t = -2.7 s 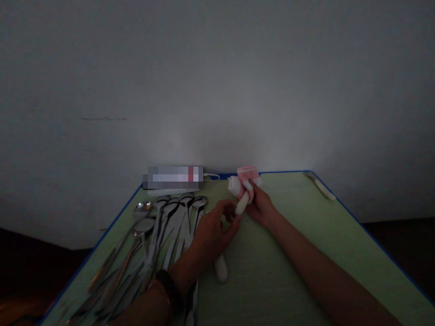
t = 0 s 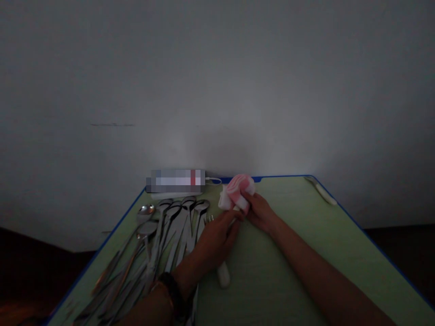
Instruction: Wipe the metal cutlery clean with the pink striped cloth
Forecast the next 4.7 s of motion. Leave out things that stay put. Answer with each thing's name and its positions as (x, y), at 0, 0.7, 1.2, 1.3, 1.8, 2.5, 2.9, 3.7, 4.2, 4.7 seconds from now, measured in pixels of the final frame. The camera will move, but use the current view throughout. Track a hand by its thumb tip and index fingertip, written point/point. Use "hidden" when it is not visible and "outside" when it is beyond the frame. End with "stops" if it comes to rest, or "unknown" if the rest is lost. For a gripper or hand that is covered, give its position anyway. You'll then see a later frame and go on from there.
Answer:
pink and white striped cloth: (237, 192) (238, 194) (238, 193) (237, 193) (240, 194) (238, 194) (254, 182) (240, 191) (250, 189) (238, 191)
metal fork with white handle: (235, 212) (236, 215) (236, 214) (235, 214) (237, 214) (248, 218) (243, 208) (241, 215) (250, 211) (240, 214)
left hand: (237, 223)/(244, 221) (238, 226)/(245, 224) (239, 227)/(245, 226) (239, 227)/(244, 226) (239, 227)/(245, 227) (255, 245)/(254, 227) (239, 226)/(245, 219) (242, 236)/(247, 235) (248, 237)/(260, 224) (239, 221)/(238, 228)
right hand: (242, 191)/(237, 192) (241, 194)/(238, 189) (240, 195)/(238, 190) (240, 195)/(238, 190) (243, 188)/(238, 187) (242, 192)/(236, 193) (264, 183)/(256, 179) (243, 191)/(237, 191) (251, 183)/(241, 189) (242, 196)/(232, 194)

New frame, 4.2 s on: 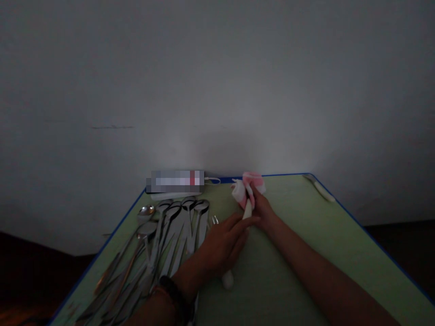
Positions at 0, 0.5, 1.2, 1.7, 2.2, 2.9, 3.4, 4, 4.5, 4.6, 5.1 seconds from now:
pink and white striped cloth: (249, 187) (237, 190) (239, 188) (253, 181) (245, 185) (244, 185) (245, 190) (241, 188) stops
metal fork with white handle: (248, 209) (238, 212) (236, 211) (246, 208) (240, 210) (235, 206) (240, 204) (240, 213) stops
left hand: (247, 234)/(258, 221) (238, 220)/(238, 227) (238, 216)/(235, 228) (245, 223)/(240, 239) (240, 222)/(239, 228) (235, 213)/(237, 221) (239, 218)/(238, 219) (241, 222)/(241, 226) stops
right hand: (249, 182)/(240, 188) (240, 195)/(231, 193) (242, 188)/(239, 189) (251, 182)/(251, 180) (246, 186)/(244, 185) (249, 192)/(247, 185) (252, 185)/(246, 184) (244, 193)/(243, 186) (246, 187)/(243, 184) (246, 187)/(242, 185) (246, 186)/(241, 187)

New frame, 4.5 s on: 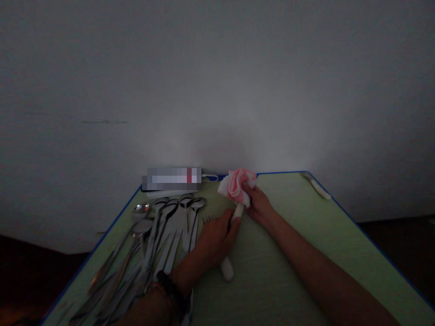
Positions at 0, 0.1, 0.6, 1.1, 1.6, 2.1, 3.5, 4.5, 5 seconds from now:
pink and white striped cloth: (237, 186) (237, 186) (238, 185) (233, 181) (237, 157) (238, 157) (247, 152) (247, 150) (249, 135)
metal fork with white handle: (239, 210) (239, 210) (238, 208) (225, 202) (229, 184) (223, 182) (222, 155) (219, 158) (229, 168)
left hand: (239, 220)/(238, 225) (239, 220)/(239, 225) (238, 217)/(238, 223) (227, 207)/(227, 216) (230, 186)/(229, 197) (221, 186)/(219, 196) (197, 162)/(201, 152) (199, 160)/(201, 155) (219, 175)/(223, 177)
right hand: (244, 185)/(240, 181) (244, 185)/(240, 183) (243, 184)/(239, 185) (240, 179)/(236, 181) (241, 151)/(242, 167) (243, 152)/(241, 159) (252, 159)/(242, 152) (248, 149)/(249, 156) (261, 125)/(255, 142)

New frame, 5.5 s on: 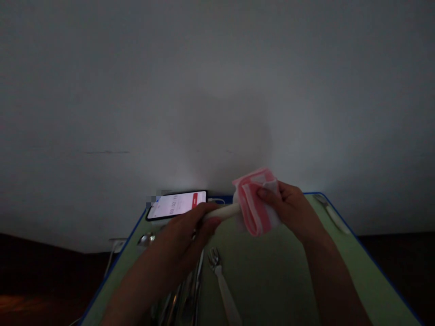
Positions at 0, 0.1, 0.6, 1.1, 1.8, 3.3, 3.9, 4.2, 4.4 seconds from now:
pink and white striped cloth: (257, 202) (260, 202) (258, 208) (257, 209) (256, 194) (256, 191) (254, 191) (251, 191) (249, 190)
metal fork with white handle: (230, 211) (234, 217) (233, 221) (233, 220) (228, 213) (230, 216) stops
left hand: (218, 224)/(223, 216) (226, 229)/(229, 221) (235, 231)/(226, 238) (232, 231)/(225, 237) (222, 228)/(224, 230) (226, 230)/(225, 234) (226, 231)/(226, 235) stops
right hand: (260, 192)/(256, 197) (262, 192)/(258, 195) (258, 200)/(256, 202) (257, 199)/(256, 204) (263, 185)/(263, 198) (269, 180)/(261, 192) stops

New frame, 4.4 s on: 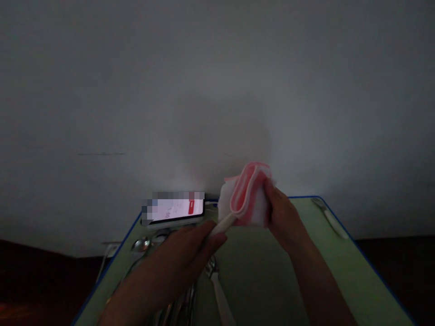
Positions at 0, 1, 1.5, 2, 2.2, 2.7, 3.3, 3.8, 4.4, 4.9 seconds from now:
pink and white striped cloth: (247, 195) (244, 203) (248, 214) (252, 210) (251, 212) (251, 199) (236, 196) (241, 199) (242, 223) (241, 252)
metal fork with white handle: (227, 222) (226, 228) (225, 229) (228, 230) (229, 230) (230, 227) (232, 230) (233, 237) (233, 207) (230, 234)
right hand: (267, 184)/(251, 193) (249, 200)/(249, 211) (250, 211)/(260, 224) (255, 211)/(258, 221) (256, 207)/(260, 220) (268, 191)/(255, 198) (248, 200)/(244, 194) (253, 200)/(249, 199) (249, 230)/(247, 231) (250, 253)/(243, 253)

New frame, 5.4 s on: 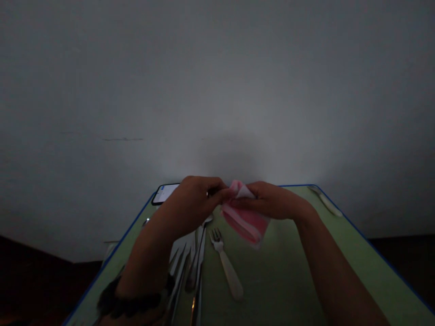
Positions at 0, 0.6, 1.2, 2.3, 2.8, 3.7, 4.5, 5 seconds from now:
pink and white striped cloth: (245, 214) (261, 221) (266, 218) (262, 224) (270, 210) (258, 222) (262, 215) (258, 226)
metal fork with white handle: (226, 192) (233, 195) (238, 198) (236, 201) (242, 193) (230, 206) (237, 197) (228, 207)
left hand: (232, 191)/(225, 203) (243, 198)/(241, 203) (232, 188)/(229, 197) (240, 199)/(228, 215) (228, 187)/(222, 198) (237, 198)/(234, 210) (225, 190)/(220, 204) (230, 195)/(224, 208)
right hand: (234, 207)/(240, 213) (248, 211)/(247, 216) (253, 211)/(259, 217) (251, 215)/(254, 220) (261, 207)/(265, 212) (241, 213)/(245, 217) (254, 215)/(251, 209) (243, 218)/(244, 220)

